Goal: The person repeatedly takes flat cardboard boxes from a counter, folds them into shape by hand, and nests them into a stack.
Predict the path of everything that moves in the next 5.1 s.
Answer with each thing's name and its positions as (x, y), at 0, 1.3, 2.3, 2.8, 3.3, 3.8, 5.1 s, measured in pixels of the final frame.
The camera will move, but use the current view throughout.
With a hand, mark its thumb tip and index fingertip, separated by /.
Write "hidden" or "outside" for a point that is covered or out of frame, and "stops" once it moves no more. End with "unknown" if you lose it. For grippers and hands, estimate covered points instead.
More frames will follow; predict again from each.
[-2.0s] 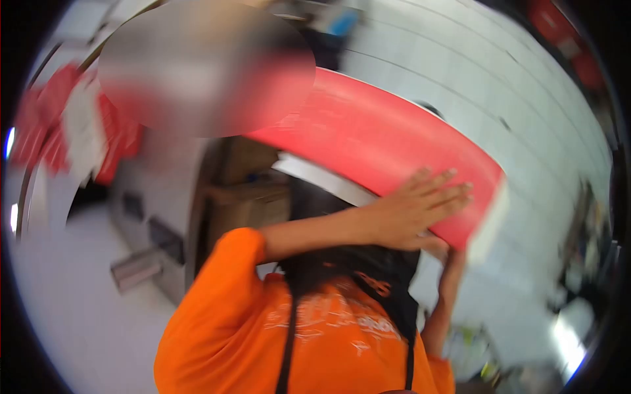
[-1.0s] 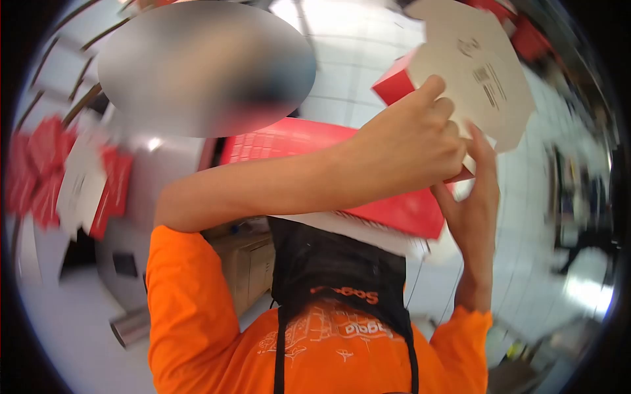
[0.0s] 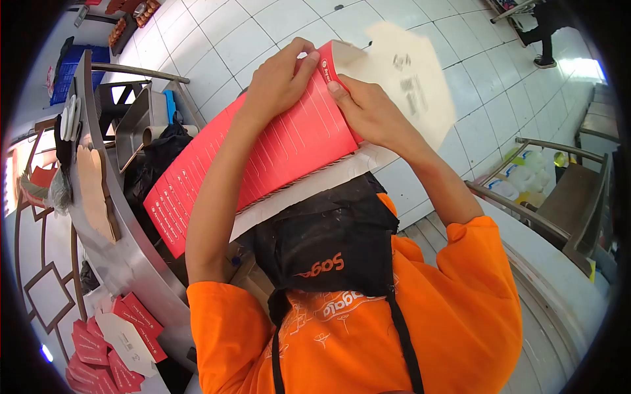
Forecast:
long stack of nested red boxes: (261, 163) (274, 152) (251, 159) (249, 158) (251, 155) (256, 157) (266, 151)
red box with white lid flap: (389, 94) (384, 103) (350, 102) (347, 101) (349, 97) (359, 101) (378, 113)
left hand: (315, 57)/(309, 52) (327, 66)/(322, 60) (312, 61)/(304, 67) (312, 63)/(308, 62) (311, 60)/(306, 62) (316, 72)/(304, 58) (298, 108)/(291, 90)
right hand: (332, 82)/(335, 95) (374, 160)/(364, 156) (317, 83)/(315, 56) (318, 84)/(305, 57) (312, 78)/(303, 55) (325, 70)/(319, 56) (333, 107)/(336, 100)

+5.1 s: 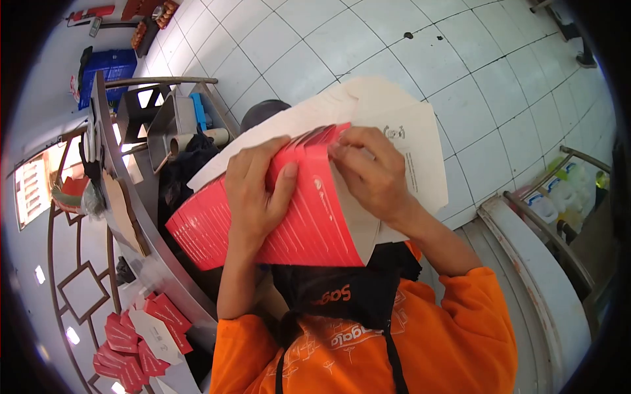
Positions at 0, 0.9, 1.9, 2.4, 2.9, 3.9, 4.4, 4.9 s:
long stack of nested red boxes: (271, 197) (274, 189) (274, 182) (282, 184) (279, 189) (276, 185) (298, 174) (295, 176)
red box with white lid flap: (385, 182) (389, 178) (387, 176) (393, 185) (396, 191) (387, 186) (403, 179) (398, 179)
left hand: (294, 164)/(284, 142) (315, 185)/(298, 154) (315, 183)/(300, 149) (327, 174)/(327, 149) (323, 171)/(325, 148) (322, 173)/(311, 141) (319, 170)/(310, 144) (317, 167)/(313, 141)
right hand: (338, 156)/(339, 152) (375, 179)/(381, 179) (357, 164)/(348, 140) (365, 165)/(361, 159) (380, 173)/(375, 165) (359, 167)/(353, 153) (370, 177)/(372, 172) (372, 176)/(356, 158)

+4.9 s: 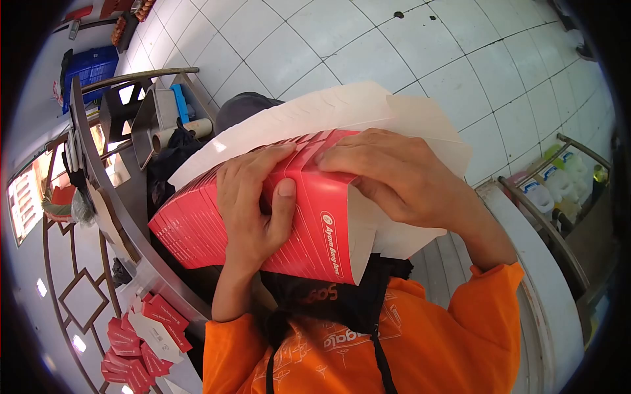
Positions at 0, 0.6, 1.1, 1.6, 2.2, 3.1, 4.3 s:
long stack of nested red boxes: (264, 192) (241, 205) (228, 212) (230, 221) (219, 214) (232, 201) (229, 220)
red box with white lid flap: (385, 192) (377, 198) (370, 185) (356, 191) (352, 156) hidden hidden
red box with white lid flap: (162, 334) (162, 334) (162, 334) (162, 334) (162, 334) (159, 344) (408, 145)
left hand: (290, 178)/(284, 149) (293, 183)/(290, 157) (295, 184)/(289, 158) (292, 166)/(289, 147) (306, 238)/(266, 184) (168, 326)/(159, 329) (286, 104)/(285, 77)
right hand: (354, 186)/(333, 170) (353, 171)/(333, 158) (341, 167)/(322, 144) (304, 161)/(294, 120) (340, 134)/(335, 97) (310, 126)/(329, 94) (316, 147)/(323, 135)

